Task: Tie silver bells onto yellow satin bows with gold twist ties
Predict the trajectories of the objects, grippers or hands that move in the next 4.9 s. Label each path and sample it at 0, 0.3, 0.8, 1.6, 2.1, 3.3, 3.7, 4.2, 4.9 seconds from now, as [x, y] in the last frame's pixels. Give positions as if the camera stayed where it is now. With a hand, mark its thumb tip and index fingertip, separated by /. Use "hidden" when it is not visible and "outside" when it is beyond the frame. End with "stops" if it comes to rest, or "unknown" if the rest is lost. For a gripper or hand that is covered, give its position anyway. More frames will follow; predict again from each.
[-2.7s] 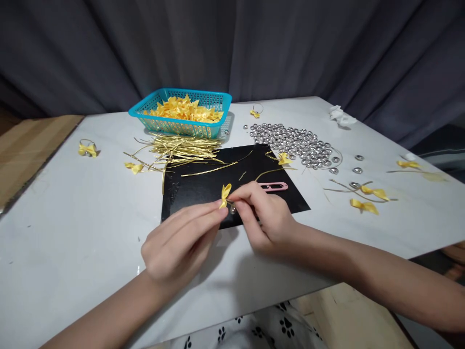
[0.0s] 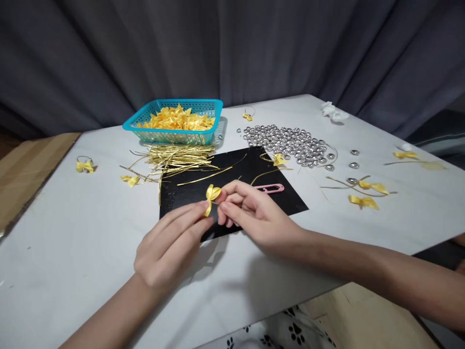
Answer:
yellow satin bow with silver bell and gold twist tie: [211, 198] [213, 200] [215, 209] [217, 210] [220, 209] [227, 220] [213, 208] [217, 214] [218, 219]
left hand: [200, 223]/[217, 222] [197, 231]/[215, 232] [201, 237]/[219, 237] [200, 235]/[213, 236] [210, 237]/[222, 241] [221, 234]/[227, 241] [200, 216]/[203, 221] [206, 223]/[208, 226] [210, 226]/[214, 233]
right hand: [220, 203]/[218, 205] [220, 208]/[218, 209] [217, 216]/[215, 213] [220, 219]/[219, 224] [228, 196]/[223, 198] [222, 205]/[223, 213] [217, 223]/[214, 205] [224, 223]/[217, 220] [220, 210]/[212, 214]

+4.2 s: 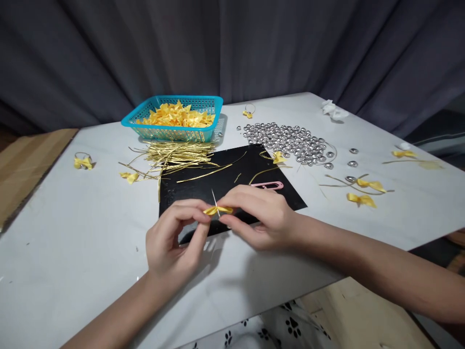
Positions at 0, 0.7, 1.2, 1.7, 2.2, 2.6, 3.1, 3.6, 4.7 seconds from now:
yellow satin bow with silver bell and gold twist tie: [217, 210] [218, 215] [228, 221] [236, 215] [233, 212] [232, 216] [218, 215] [230, 221] [230, 204]
left hand: [206, 219]/[208, 223] [210, 222]/[214, 229] [217, 232]/[225, 244] [220, 226]/[227, 233] [232, 218]/[233, 210] [230, 220]/[232, 216] [217, 214]/[219, 212] [229, 228]/[234, 232] [224, 208]/[226, 208]
right hand: [224, 219]/[217, 216] [220, 206]/[212, 210] [224, 201]/[225, 214] [225, 196]/[227, 203] [226, 187]/[226, 191] [224, 189]/[223, 196] [217, 202]/[218, 205] [221, 196]/[223, 197] [243, 167]/[242, 168]

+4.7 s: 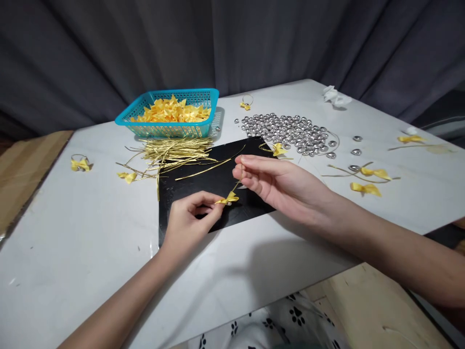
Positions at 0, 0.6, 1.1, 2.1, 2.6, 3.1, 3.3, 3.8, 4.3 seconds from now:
yellow satin bow with silver bell and gold twist tie: [229, 200] [223, 200] [217, 195] [216, 197] [215, 196] [221, 203] [230, 213] [231, 217] [215, 200]
left hand: [223, 204]/[226, 204] [219, 200]/[215, 204] [215, 194]/[208, 200] [216, 199]/[213, 204] [213, 196]/[215, 203] [220, 200]/[220, 212] [230, 209]/[228, 221] [233, 215]/[228, 230] [216, 203]/[214, 210]
right hand: [240, 161]/[240, 161] [242, 155]/[242, 161] [240, 169]/[233, 179] [217, 194]/[220, 200] [214, 199]/[216, 204] [243, 152]/[231, 146] [243, 152]/[232, 141] [232, 169]/[221, 169] [220, 210]/[218, 205]

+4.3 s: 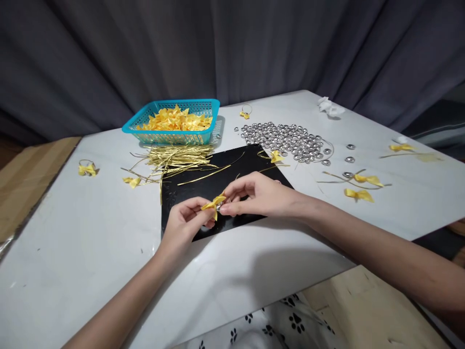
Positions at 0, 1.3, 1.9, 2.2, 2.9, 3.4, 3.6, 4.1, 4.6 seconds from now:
yellow satin bow with silver bell and gold twist tie: [216, 205] [218, 204] [219, 207] [221, 205] [218, 205] [200, 220] [196, 217] [203, 222] [218, 198]
left hand: [217, 207]/[215, 213] [214, 204]/[214, 202] [217, 208]/[210, 209] [216, 206]/[215, 192] [215, 205]/[215, 194] [219, 224]/[209, 220] [216, 216]/[200, 221] [218, 211]/[215, 211] [186, 195]/[190, 191]
right hand: [220, 214]/[219, 209] [219, 209]/[224, 207] [243, 163]/[235, 157] [232, 177]/[225, 176] [231, 183]/[224, 183] [219, 183]/[214, 168] [211, 199]/[229, 210] [206, 216]/[203, 221] [221, 191]/[224, 198]

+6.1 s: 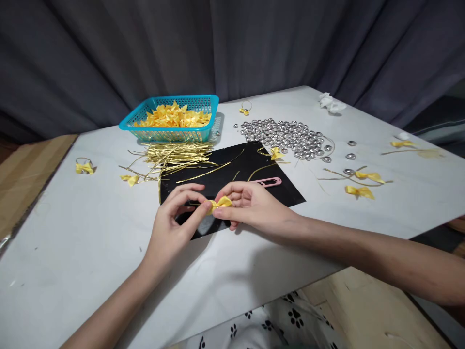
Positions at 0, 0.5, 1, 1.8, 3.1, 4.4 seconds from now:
yellow satin bow with silver bell and gold twist tie: [220, 205] [217, 205] [213, 200] [214, 208] [209, 203] [201, 207]
left hand: [210, 202]/[207, 207] [207, 201]/[207, 210] [206, 199]/[207, 209] [206, 203]/[209, 211] [199, 199]/[201, 207] [167, 187]/[166, 180]
right hand: [208, 215]/[216, 204] [213, 215]/[213, 202] [217, 197]/[219, 197] [213, 199]/[217, 205] [218, 193]/[217, 198] [190, 192]/[195, 185]

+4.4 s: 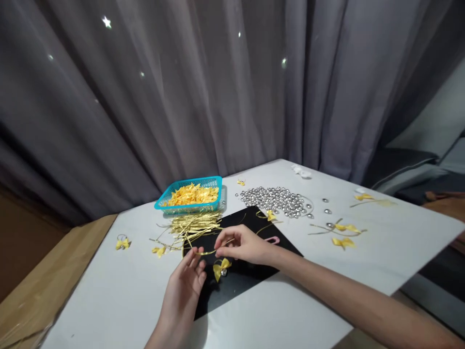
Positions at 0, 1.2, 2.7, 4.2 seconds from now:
left hand: [195, 254]/[196, 249] [218, 256]/[222, 262] [192, 245]/[195, 244] [200, 257]/[195, 275]
right hand: [215, 256]/[217, 251] [211, 266]/[201, 263] [221, 235]/[220, 235] [221, 236]/[220, 243]

